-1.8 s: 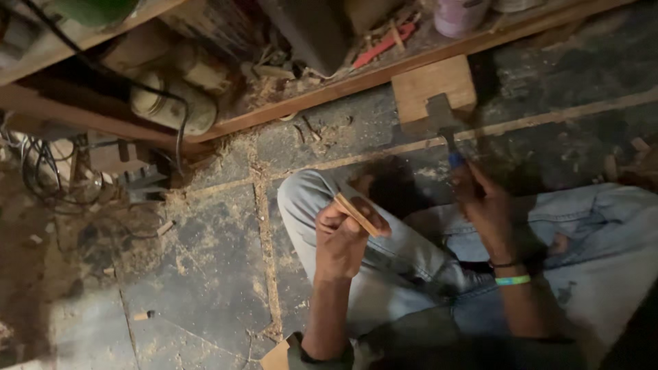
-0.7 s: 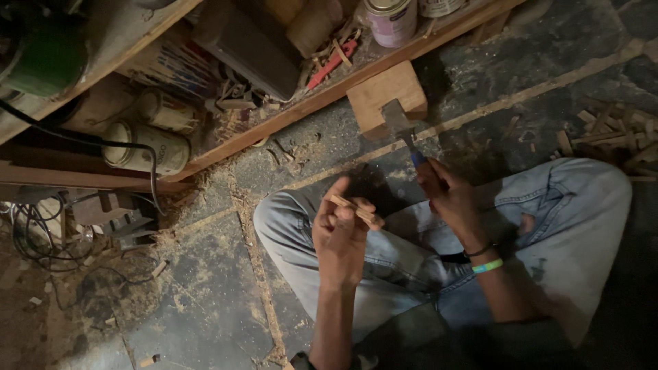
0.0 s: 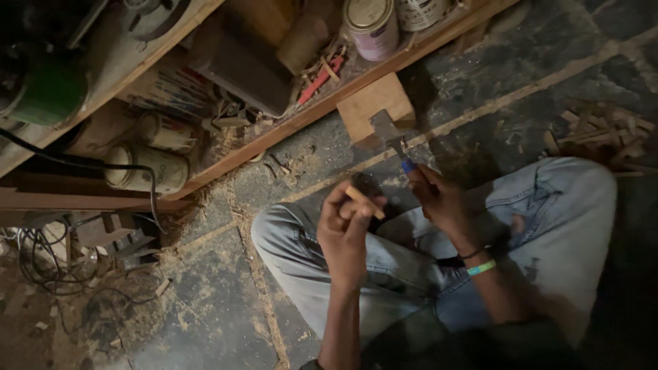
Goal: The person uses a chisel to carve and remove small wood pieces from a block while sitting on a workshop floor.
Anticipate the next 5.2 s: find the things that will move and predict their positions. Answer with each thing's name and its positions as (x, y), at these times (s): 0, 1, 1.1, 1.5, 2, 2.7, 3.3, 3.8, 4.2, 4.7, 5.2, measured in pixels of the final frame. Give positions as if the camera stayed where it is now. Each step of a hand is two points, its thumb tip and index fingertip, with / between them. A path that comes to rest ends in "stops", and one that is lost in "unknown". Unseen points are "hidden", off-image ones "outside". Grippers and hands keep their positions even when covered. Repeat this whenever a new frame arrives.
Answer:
chisel with blue collar: (403, 158) (413, 146) (416, 147) (403, 152) (397, 151) (389, 137) (422, 153) (399, 156) (388, 154) (387, 140) (387, 153)
small wooden stick: (365, 202) (360, 96) (366, 96) (371, 99) (367, 103) (361, 106) (369, 102) (366, 100) (358, 104) (362, 97) (362, 114)
left hand: (366, 207)/(353, 185) (359, 95)/(358, 107) (356, 99)/(360, 108) (366, 91)/(355, 100) (368, 115)/(351, 126) (350, 116)/(337, 111) (369, 110)/(365, 114) (365, 101)/(363, 106) (362, 113)/(352, 123) (355, 104)/(350, 114) (368, 116)/(358, 126)
right hand: (412, 186)/(416, 165) (420, 173)/(428, 157) (423, 173)/(429, 157) (414, 176)/(419, 158) (398, 172)/(404, 152) (392, 166)/(396, 146) (429, 181)/(438, 160) (408, 184)/(414, 164) (394, 177)/(401, 161) (390, 165)/(395, 148) (382, 162)/(387, 148)

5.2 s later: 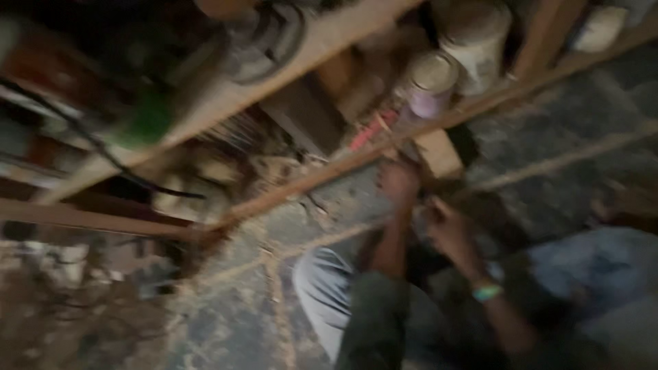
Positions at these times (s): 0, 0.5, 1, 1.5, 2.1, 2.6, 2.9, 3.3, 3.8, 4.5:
chisel with blue collar: (426, 195) (470, 184) (446, 197) (429, 201) (420, 192) (440, 176) (472, 197) (453, 199) (427, 204) (425, 198)
small wooden stick: (394, 153) (396, 143) (398, 142) (397, 140) (398, 149) (396, 138) (396, 145) stops
left hand: (400, 155)/(387, 163) (397, 152)/(391, 148) (391, 148)/(389, 150) (400, 139)/(388, 146) (386, 154)/(378, 160) (384, 145)/(373, 139) (397, 146)/(397, 142) (390, 150)/(393, 147) (392, 145)/(390, 148) (398, 152)/(396, 166)
right hand: (421, 205)/(425, 191) (472, 217)/(485, 195) (452, 224)/(457, 201) (437, 224)/(438, 200) (423, 213)/(424, 192) (443, 205)/(447, 184) (476, 225)/(482, 201) (460, 226)/(464, 204) (434, 228)/(438, 208) (429, 221)/(435, 202)

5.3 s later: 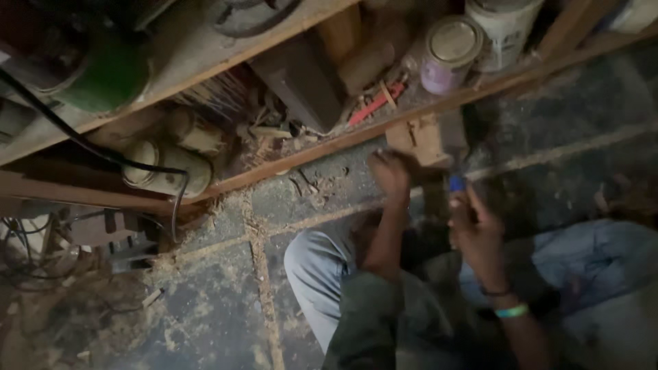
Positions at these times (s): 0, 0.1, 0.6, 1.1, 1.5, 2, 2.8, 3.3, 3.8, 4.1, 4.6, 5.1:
chisel with blue collar: (455, 175) (473, 182) (433, 196) (432, 197) (431, 195) (425, 167) (464, 192) (434, 194) (430, 194) (421, 183) (478, 184) (462, 198)
left hand: (392, 142)/(390, 144) (386, 144)/(388, 147) (398, 139)/(394, 144) (401, 143)/(399, 145) (397, 143)/(392, 144) (391, 129)/(387, 132) (402, 136)/(396, 136) (396, 131)/(391, 138) (396, 150)/(397, 164) (394, 131)/(383, 136) (408, 132)/(400, 127) (399, 128)/(397, 133)
right hand: (452, 206)/(462, 180) (466, 219)/(479, 189) (443, 232)/(447, 206) (441, 231)/(443, 206) (441, 227)/(443, 203) (429, 193)/(430, 172) (476, 227)/(480, 204) (443, 231)/(448, 206) (440, 225)/(444, 202) (428, 194)/(431, 173) (480, 223)/(490, 197) (471, 234)/(476, 210)

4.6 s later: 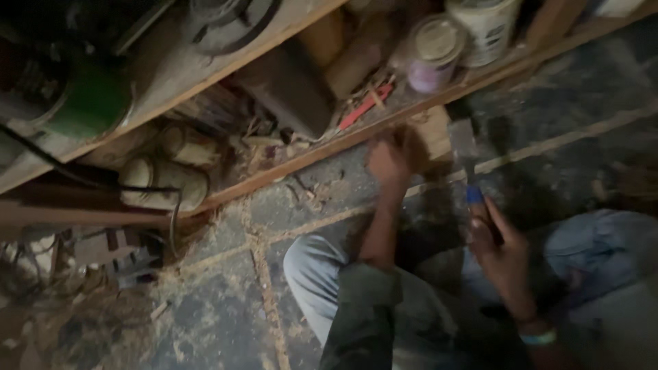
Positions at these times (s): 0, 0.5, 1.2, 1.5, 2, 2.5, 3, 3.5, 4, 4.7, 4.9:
chisel with blue collar: (472, 185) (457, 200) (424, 195) (422, 190) (420, 178) (428, 186) (426, 175) (480, 203) (465, 203) (432, 200) (429, 202)
left hand: (398, 135)/(391, 130) (390, 131)/(389, 135) (391, 128)/(382, 140) (387, 138)/(389, 149) (378, 134)/(382, 144) (381, 152)/(381, 156) (376, 165)/(381, 167) (409, 138)/(398, 137) (398, 132)/(391, 137) (401, 124)/(388, 130) (399, 124)/(388, 132)
right hand: (476, 225)/(485, 198) (468, 237)/(472, 211) (438, 226)/(439, 200) (434, 218)/(437, 197) (434, 200)/(435, 181) (444, 205)/(443, 184) (432, 192)/(431, 173) (489, 240)/(495, 212) (477, 235)/(479, 212) (444, 230)/(447, 209) (439, 231)/(443, 210)

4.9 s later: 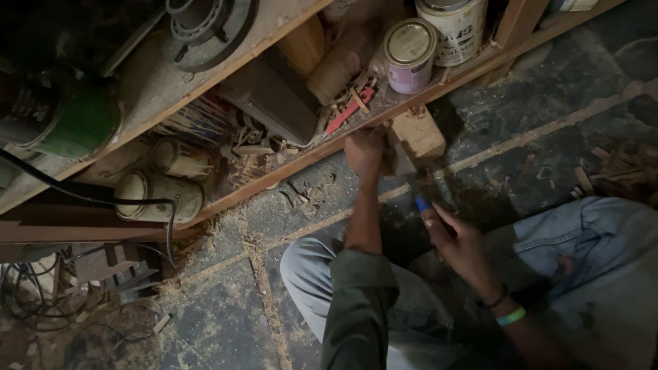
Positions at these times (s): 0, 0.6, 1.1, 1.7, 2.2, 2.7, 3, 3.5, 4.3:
chisel with blue collar: (417, 196) (412, 196) (410, 187) (467, 177) (456, 191) (439, 196) (444, 195) (408, 171) (442, 165)
small wooden stick: (385, 131) (383, 134) (387, 131) (393, 127) (382, 132) (390, 130) (398, 127) (442, 231) (343, 247)
left hand: (384, 123)/(375, 132) (393, 147)/(372, 152) (374, 130)/(361, 137) (392, 132)/(386, 133) (383, 139)/(376, 142) (396, 131)/(386, 132) (400, 132)/(390, 128) (441, 229)/(427, 224) (346, 256)/(344, 247)
right hand: (429, 223)/(432, 203) (422, 218)/(423, 200) (413, 191)/(413, 181) (478, 212)/(476, 188) (467, 221)/(469, 198) (452, 226)/(454, 206) (456, 225)/(458, 203) (420, 198)/(416, 181) (455, 188)/(457, 174)

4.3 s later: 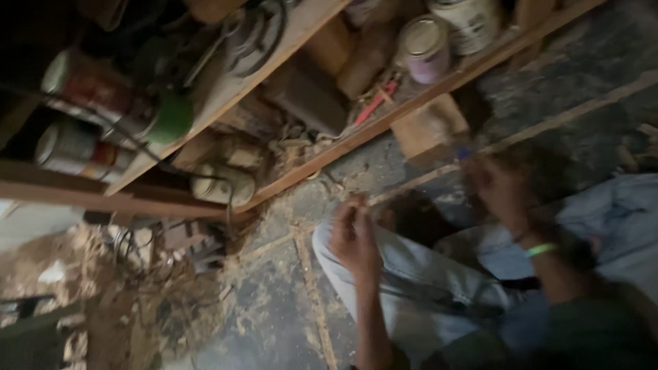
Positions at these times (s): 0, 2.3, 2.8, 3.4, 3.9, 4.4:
chisel with blue collar: (459, 149) (384, 185) (445, 161) (440, 166) (442, 172) (448, 172)
left hand: (363, 209)/(361, 204) (467, 208)/(467, 201) (580, 165)/(573, 166) (580, 174)/(573, 174) (563, 193)/(556, 196) (456, 153)/(457, 144)
right hand: (471, 169)/(473, 157) (411, 221)/(405, 207) (457, 191)/(447, 186) (454, 197)/(449, 193) (451, 198)/(450, 195) (466, 192)/(463, 191)

